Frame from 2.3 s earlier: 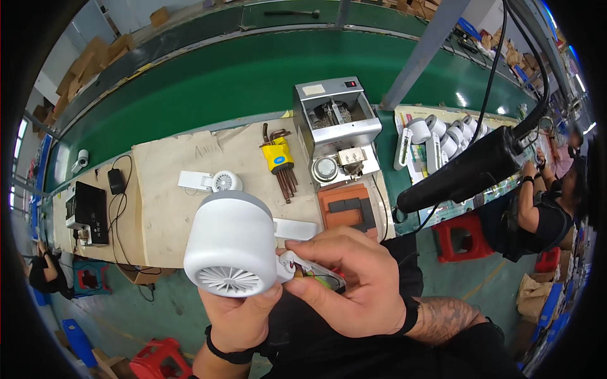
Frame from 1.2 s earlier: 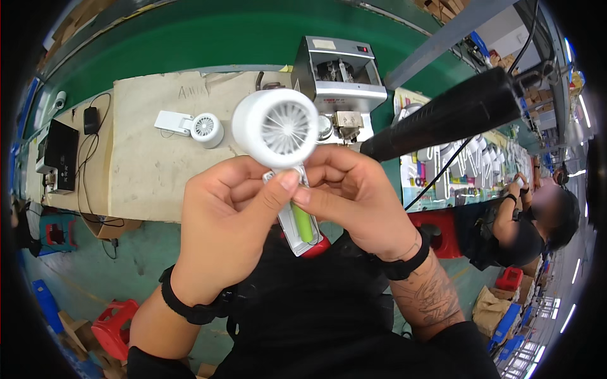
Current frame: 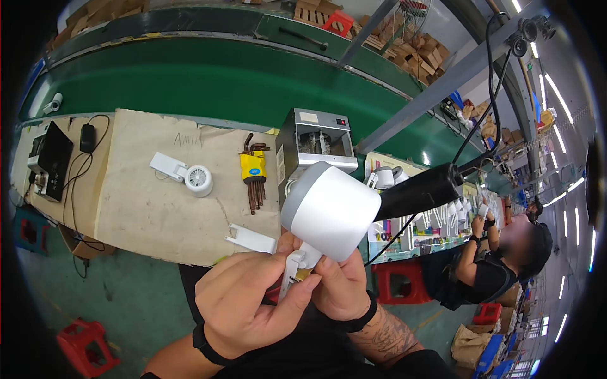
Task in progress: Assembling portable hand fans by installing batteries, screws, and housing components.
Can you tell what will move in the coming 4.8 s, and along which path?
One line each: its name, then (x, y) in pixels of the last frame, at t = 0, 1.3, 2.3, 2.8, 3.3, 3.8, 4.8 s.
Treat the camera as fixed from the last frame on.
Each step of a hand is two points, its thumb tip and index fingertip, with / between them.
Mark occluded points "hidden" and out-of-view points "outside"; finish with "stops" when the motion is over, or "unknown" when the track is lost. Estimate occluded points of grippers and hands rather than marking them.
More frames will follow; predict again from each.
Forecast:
white handheld fan with green battery: (318, 232) (215, 266) (165, 240) (182, 224) (206, 224) (208, 245) (244, 265)
white plastic handle cover: (252, 239) (252, 239) (245, 236) (238, 238) (233, 240) (247, 273) hidden
left hand: (311, 283)/(288, 261) (221, 281)/(225, 269) (162, 243)/(176, 234) (184, 229)/(196, 217) (207, 230)/(222, 217) (234, 265)/(222, 229) (248, 310)/(279, 286)
right hand: (322, 264)/(297, 238) (235, 283)/(235, 272) (256, 248)/(255, 232) (256, 260)/(252, 235) (256, 263)/(248, 238) (261, 280)/(270, 243) (302, 289)/(257, 310)

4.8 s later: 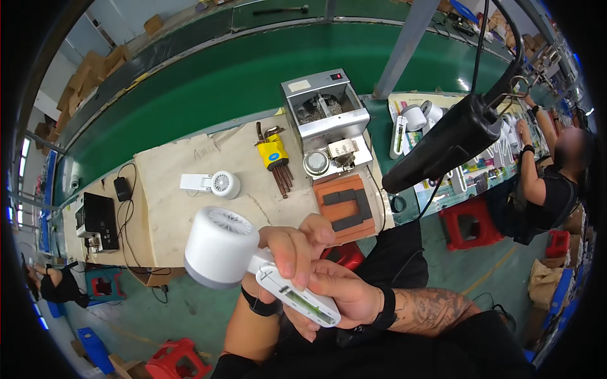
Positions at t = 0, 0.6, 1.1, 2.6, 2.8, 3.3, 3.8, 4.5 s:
white handheld fan with green battery: (251, 261) (255, 264) (282, 218) (329, 208) (331, 206) (326, 214) (339, 227) (315, 214)
white plastic handle cover: hidden hidden (300, 251) (330, 252) (334, 250) (325, 262) (338, 275) (319, 256)
black electric screwdriver: (443, 145) (443, 145) (443, 145) (487, 159) (484, 162) (477, 173) (465, 204) (501, 113)
left hand: (260, 303)/(286, 276) (256, 304)/(288, 277) (285, 249)/(287, 228) (329, 225)/(335, 223) (327, 223)/(333, 222) (318, 227)/(328, 229) (329, 241)/(338, 241) (313, 234)/(319, 231)
right hand: (317, 274)/(280, 299) (303, 282)/(270, 290) (298, 260)/(291, 240) (563, 236)/(520, 55) (583, 184)/(517, 48) (563, 204)/(501, 86) (546, 258)/(519, 128) unknown

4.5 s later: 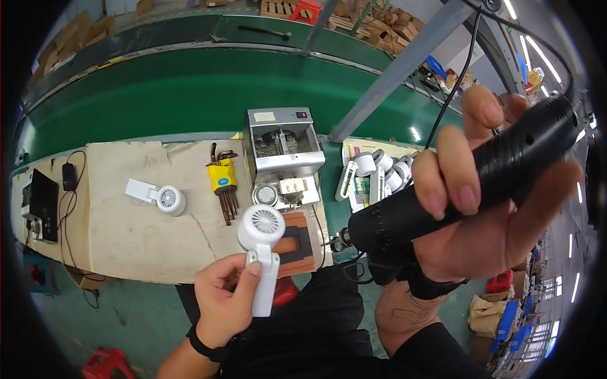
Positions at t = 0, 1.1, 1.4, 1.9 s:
white handheld fan with green battery: (263, 248) (283, 245) (287, 247) (293, 231)
white plastic handle cover: (265, 289) (285, 291) (293, 294) (290, 258)
black electric screwdriver: (462, 188) (429, 247) (419, 257) (400, 249)
left hand: (260, 267)/(265, 265) (285, 262)/(286, 263) (292, 264)/(293, 266) (302, 252)/(294, 257)
right hand: (570, 187)/(513, 71) (485, 179)/(415, 214) (489, 358)/(483, 160) (462, 330)/(479, 183)

